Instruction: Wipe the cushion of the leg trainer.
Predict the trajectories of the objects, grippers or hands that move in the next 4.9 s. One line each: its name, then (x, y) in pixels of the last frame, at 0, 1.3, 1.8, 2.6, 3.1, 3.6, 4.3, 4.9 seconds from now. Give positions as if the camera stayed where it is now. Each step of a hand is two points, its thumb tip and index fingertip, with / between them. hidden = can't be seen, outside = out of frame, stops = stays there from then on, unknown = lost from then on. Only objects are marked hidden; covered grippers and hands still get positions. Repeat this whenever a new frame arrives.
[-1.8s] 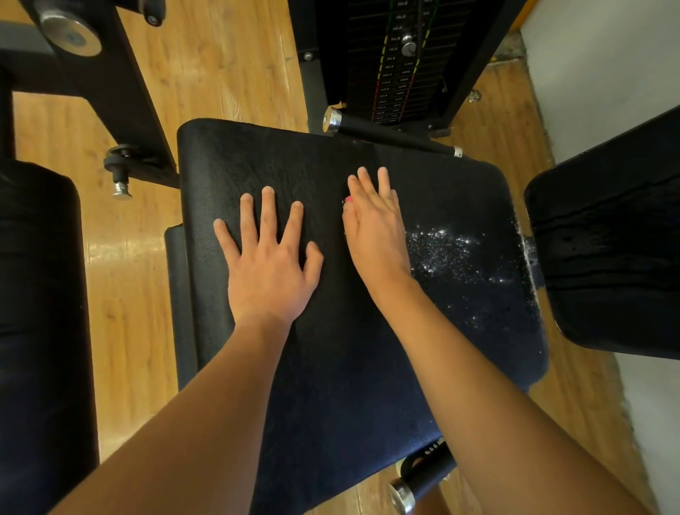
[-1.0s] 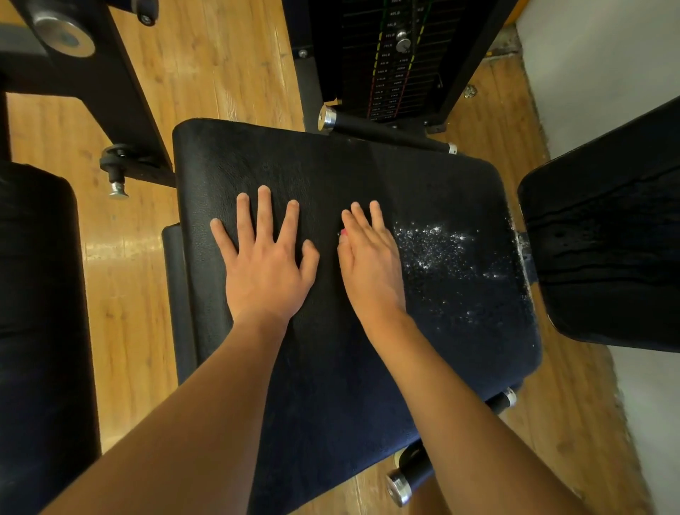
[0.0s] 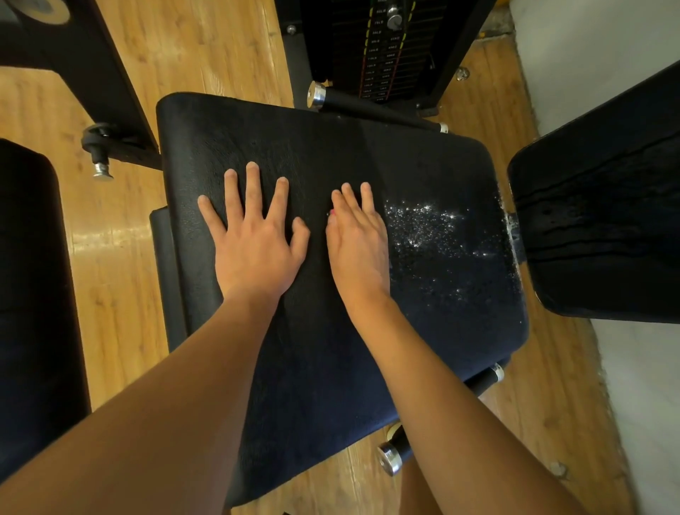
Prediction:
small pink cleaning pad: (331, 213) (345, 246) (349, 273) (353, 294) (349, 274) (364, 344) (365, 354) (366, 361)
right hand: (336, 215)/(340, 192) (348, 251)/(352, 226) (353, 276)/(356, 249) (358, 297)/(359, 270) (354, 280)/(357, 254) (371, 349)/(370, 319) (371, 361)/(372, 330) (372, 369)/(372, 337)

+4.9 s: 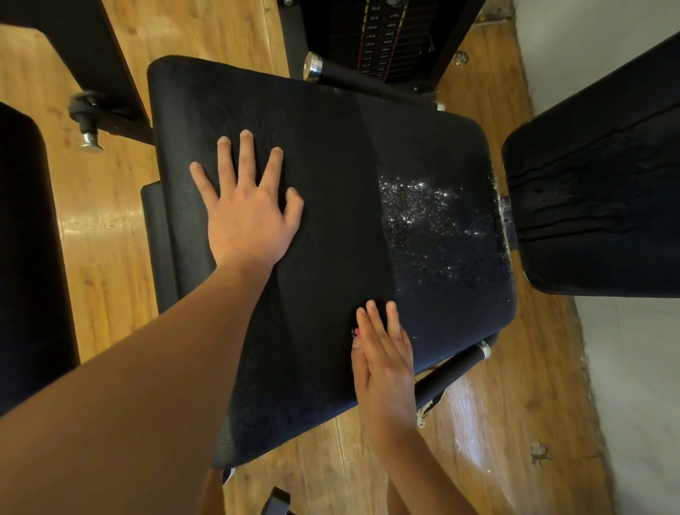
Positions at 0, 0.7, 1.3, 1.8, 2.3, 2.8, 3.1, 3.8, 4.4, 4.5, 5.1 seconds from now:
small pink cleaning pad: (357, 332) (356, 342) (357, 312) (336, 129) (326, 109) (330, 126) (331, 95) (336, 121) (341, 143) (341, 134) (347, 164)
right hand: (363, 339)/(363, 309) (361, 349)/(361, 318) (363, 315)/(359, 294) (345, 136)/(344, 122) (334, 106)/(332, 91) (335, 123)/(336, 103) (339, 90)/(339, 74) (343, 106)/(346, 86) (347, 143)/(350, 122) (347, 133)/(350, 112) (351, 167)/(353, 148)

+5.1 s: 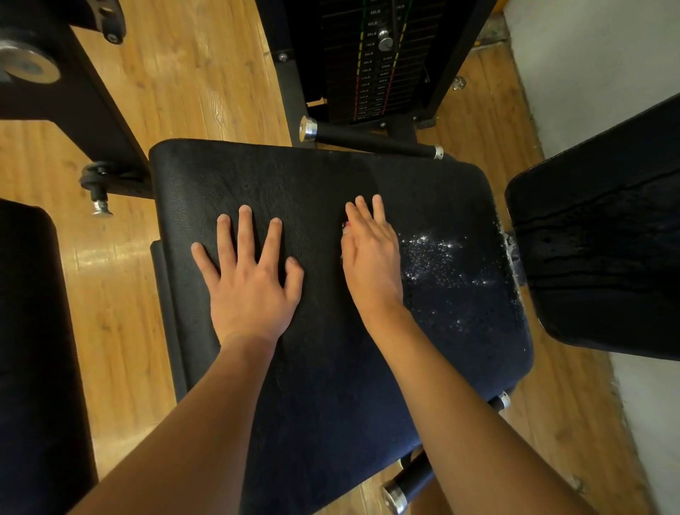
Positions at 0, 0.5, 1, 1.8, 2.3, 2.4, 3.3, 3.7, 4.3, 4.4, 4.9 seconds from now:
small pink cleaning pad: (346, 225) (349, 244) (344, 220) (351, 249) hidden hidden hidden (370, 334) (378, 346) (382, 362) (377, 349)
right hand: (351, 229)/(352, 208) (352, 247)/(355, 221) (350, 222)/(353, 199) (354, 253)/(357, 227) (358, 283)/(360, 256) (357, 268)/(359, 240) (367, 295)/(367, 266) (376, 339)/(374, 312) (383, 350)/(382, 321) (386, 366)/(385, 336) (384, 353)/(384, 325)

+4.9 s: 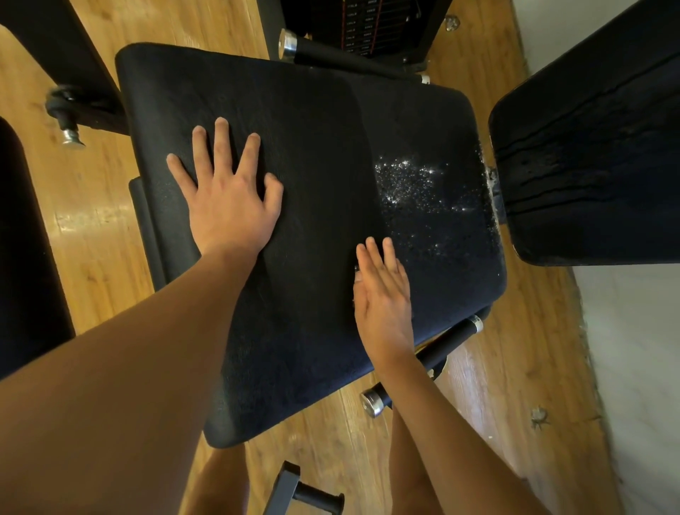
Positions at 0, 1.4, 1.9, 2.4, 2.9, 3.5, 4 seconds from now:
small pink cleaning pad: (358, 270) (382, 325) (367, 214) (324, 58) (315, 69) (321, 75) (330, 99)
left hand: (268, 171)/(248, 135) (277, 137)/(252, 115) stops
right hand: (364, 273)/(365, 247) (372, 317)/(376, 302) (363, 206)/(359, 198) (325, 55)/(321, 53) (318, 68)/(319, 46) (325, 73)/(329, 40) (335, 97)/(339, 66)

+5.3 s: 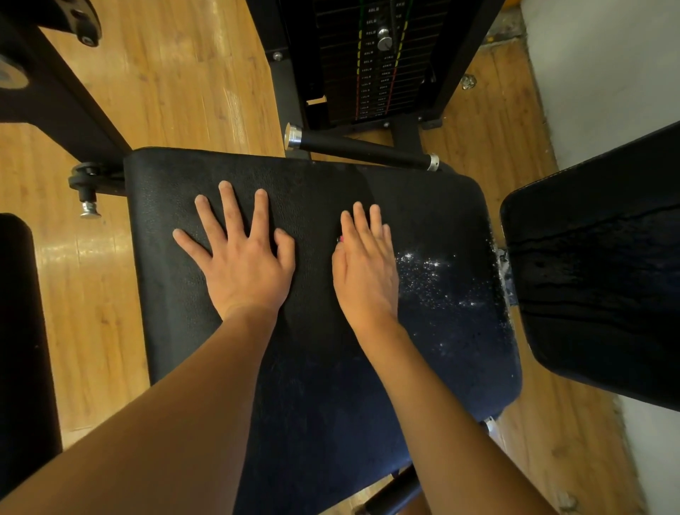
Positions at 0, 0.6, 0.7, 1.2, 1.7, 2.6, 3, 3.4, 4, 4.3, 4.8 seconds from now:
small pink cleaning pad: (340, 240) (338, 251) (338, 248) (341, 259) (342, 258) (350, 281) (366, 333) (360, 301) (370, 329) (375, 350) (380, 351)
right hand: (343, 242)/(349, 211) (342, 252)/(348, 216) (340, 251)/(344, 216) (344, 261)/(351, 223) (345, 261)/(353, 221) (355, 287)/(359, 247) (369, 338)/(376, 300) (365, 305)/(373, 265) (374, 333)/(384, 291) (377, 354)/(387, 313) (384, 359)/(393, 321)

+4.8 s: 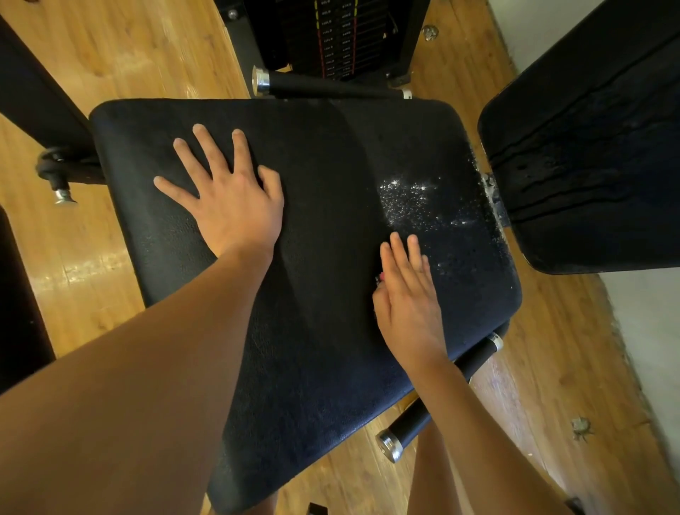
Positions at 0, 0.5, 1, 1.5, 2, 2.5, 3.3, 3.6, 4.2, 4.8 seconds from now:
small pink cleaning pad: (380, 277) (391, 317) (404, 343) (392, 304) (348, 147) (336, 105) (326, 106) (337, 138) stops
right hand: (385, 282)/(389, 247) (394, 322)/(394, 285) (408, 343)/(402, 307) (398, 300)/(389, 271) (354, 133)/(350, 105) (328, 97)/(330, 72) (329, 106)/(327, 76) (338, 138)/(338, 109) (340, 146)/(343, 109) (341, 148)/(341, 108)

